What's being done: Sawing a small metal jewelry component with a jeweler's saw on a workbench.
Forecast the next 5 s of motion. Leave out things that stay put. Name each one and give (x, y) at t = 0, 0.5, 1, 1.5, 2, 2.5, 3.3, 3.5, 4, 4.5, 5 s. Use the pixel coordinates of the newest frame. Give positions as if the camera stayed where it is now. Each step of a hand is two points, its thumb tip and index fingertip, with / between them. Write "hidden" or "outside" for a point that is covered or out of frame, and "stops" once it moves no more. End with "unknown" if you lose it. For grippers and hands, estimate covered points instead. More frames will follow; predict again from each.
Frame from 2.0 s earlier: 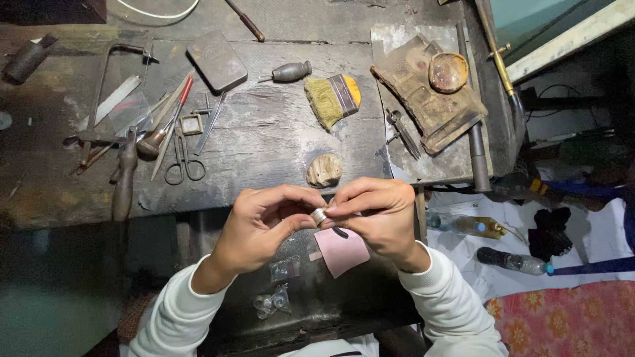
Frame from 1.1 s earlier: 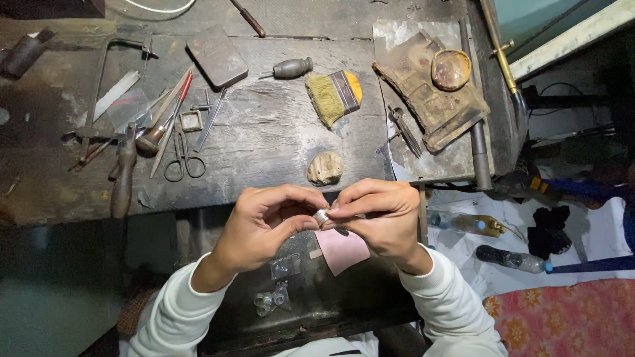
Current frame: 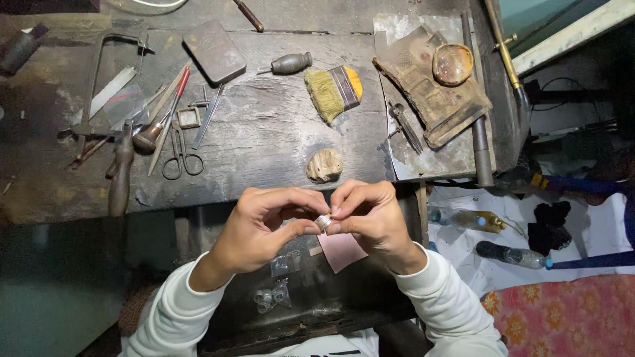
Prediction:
small silver ring: (323, 221) (325, 221) (324, 216) (327, 216) (324, 206) (323, 197) stops
left hand: (322, 224)/(325, 213) (323, 225)/(326, 212) (324, 219)/(329, 208) (322, 217)/(327, 212) (322, 211)/(321, 202) (321, 201)/(319, 201) (321, 199)/(318, 199) (320, 197)/(317, 199) (319, 197)/(318, 191) (308, 198)/(327, 200) (311, 198)/(327, 201)
right hand: (323, 230)/(337, 218) (324, 230)/(339, 222) (326, 223)/(338, 218) (322, 222)/(335, 218) (322, 213)/(331, 204) (325, 204)/(329, 201) stops

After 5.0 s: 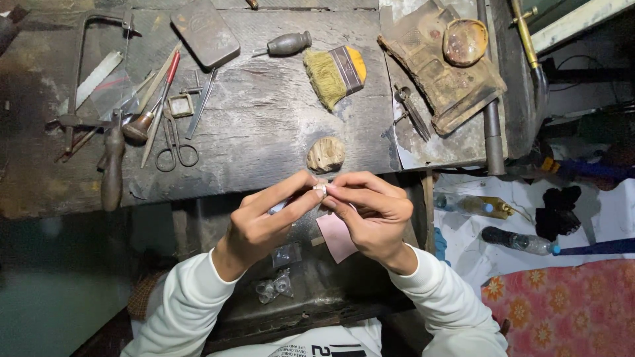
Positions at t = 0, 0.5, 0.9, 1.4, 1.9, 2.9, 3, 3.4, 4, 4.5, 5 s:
small silver ring: (320, 189) (319, 191) (318, 191) (317, 192) (317, 191) (309, 189) (309, 190) (306, 189) stops
left hand: (308, 195)/(325, 199) (303, 198)/(321, 197) (304, 196)/(320, 196) (317, 193)/(323, 189) (310, 193)/(305, 182) (300, 193)/(293, 182) (300, 194)/(293, 181) (297, 191)/(290, 180) (298, 190)/(288, 177) (298, 189)/(288, 173) (298, 191)/(289, 170)
right hand: (323, 195)/(327, 192) (324, 197)/(326, 194) (323, 197)/(326, 192) (321, 195)/(323, 190) (323, 195)/(328, 181) (314, 193)/(319, 174) (314, 193)/(318, 176) (312, 193)/(312, 181) (310, 192)/(311, 187) stops

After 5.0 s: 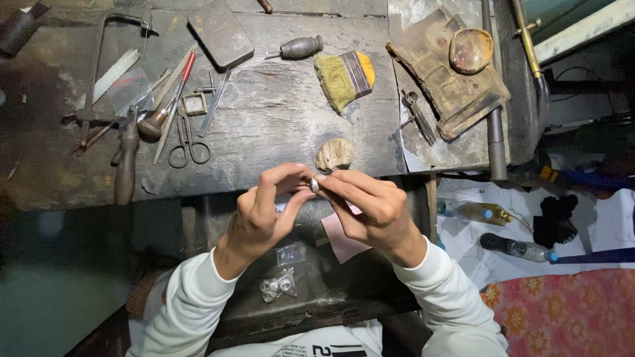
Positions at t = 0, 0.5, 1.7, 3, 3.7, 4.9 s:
small silver ring: (315, 184) (317, 185) (319, 188) (319, 190) (322, 191) (256, 130)
left hand: (310, 188)/(303, 168) (311, 189)/(301, 165) (315, 190)/(306, 171) (312, 193)/(307, 173) (319, 193)/(310, 174) (253, 134)/(244, 98)
right hand: (323, 189)/(321, 188) (323, 189)/(319, 183) (326, 189)/(326, 184) (325, 193)/(328, 192) (330, 191)/(331, 190) (348, 198)/(342, 184)

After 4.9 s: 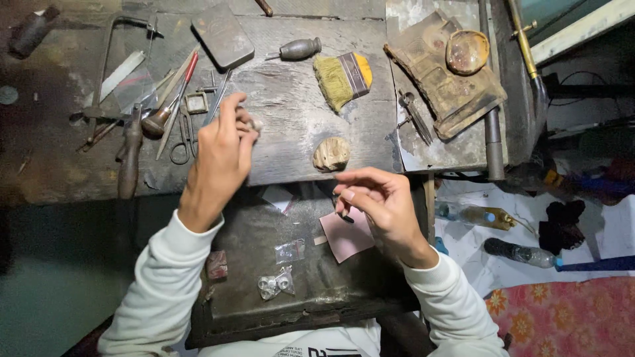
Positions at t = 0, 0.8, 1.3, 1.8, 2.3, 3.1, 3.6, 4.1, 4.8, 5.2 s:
small silver ring: (255, 126) (268, 151) stops
jeweler's saw with wooden handle: (112, 106) (112, 106) (112, 106) (112, 106) (112, 106) (276, 209) (435, 217) (436, 189) (343, 168) (340, 164)
white wax stick: (121, 73) (121, 73) (121, 73) (121, 73) (121, 73) (121, 73) (121, 73) (107, 65) (315, 180) (321, 177)
left hand: (252, 129)/(243, 95) (268, 158)/(268, 148) (338, 277)/(367, 232) (257, 210)/(316, 197) (163, 162)/(127, 143) (240, 215)/(263, 227) (255, 179)/(250, 167) (89, 82)/(87, 79) (298, 203)/(299, 178) (306, 199)/(312, 187)
right hand: (343, 192)/(338, 179) (367, 242)/(371, 246) (371, 241)/(314, 221) (307, 242)/(295, 211) (342, 222)/(350, 209) (301, 255)/(297, 223) (365, 228)/(361, 211) (385, 223)/(402, 196) (344, 225)/(353, 202) (344, 224)/(358, 205)

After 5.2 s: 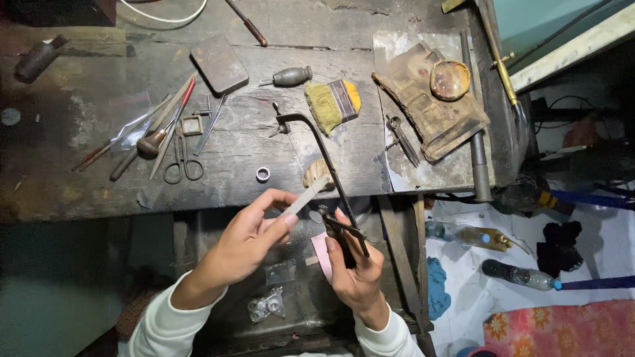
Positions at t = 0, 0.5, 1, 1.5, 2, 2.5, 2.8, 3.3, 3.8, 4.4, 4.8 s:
jeweler's saw with wooden handle: (325, 185) (320, 180) (318, 197) (317, 201) (355, 202) (360, 200) (367, 204) (370, 208) (368, 207) (384, 204) (386, 203)
white wax stick: (306, 198) (306, 197) (281, 188) (268, 191) (165, 100) (171, 75) (168, 80) stops
left hand: (293, 219)/(299, 207) (289, 213)/(302, 213) (266, 196)/(279, 198) (256, 195)/(274, 196) (155, 121)/(147, 100) (167, 90)/(157, 73) (172, 120)/(153, 97) (268, 197)/(271, 189) (285, 213)/(277, 198) stops
right hand: (331, 244)/(343, 226) (328, 237)/(337, 217) (326, 247)/(332, 232) (325, 253)/(332, 236) (350, 247)/(356, 232) (352, 242)/(359, 227) (354, 243)/(362, 228) (353, 245)/(361, 232) (354, 242)/(361, 228) (363, 240)/(372, 228) (364, 241)/(373, 230)

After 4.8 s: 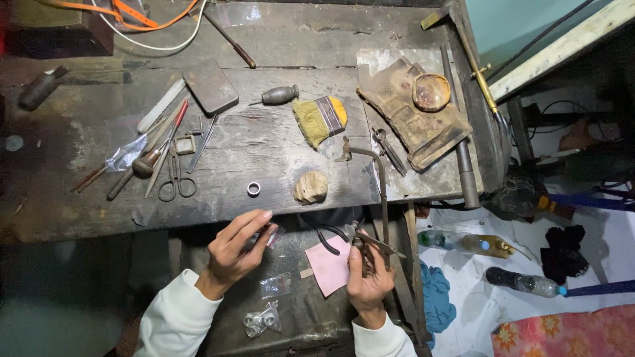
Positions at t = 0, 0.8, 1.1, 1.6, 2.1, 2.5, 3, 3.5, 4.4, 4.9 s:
yellow paintbrush head: (320, 120) (320, 120) (320, 120) (320, 120) (321, 123) (242, 108) (185, 91) (218, 82) (192, 53) (192, 53)
left hand: (272, 227)/(267, 216) (273, 226)/(268, 215) (271, 212)/(269, 196) (314, 155)/(307, 106) (316, 144)/(311, 115) (246, 136)/(230, 102) (193, 112)/(167, 87) (233, 112)/(202, 79) (209, 115)/(203, 95) (196, 144)/(199, 133)

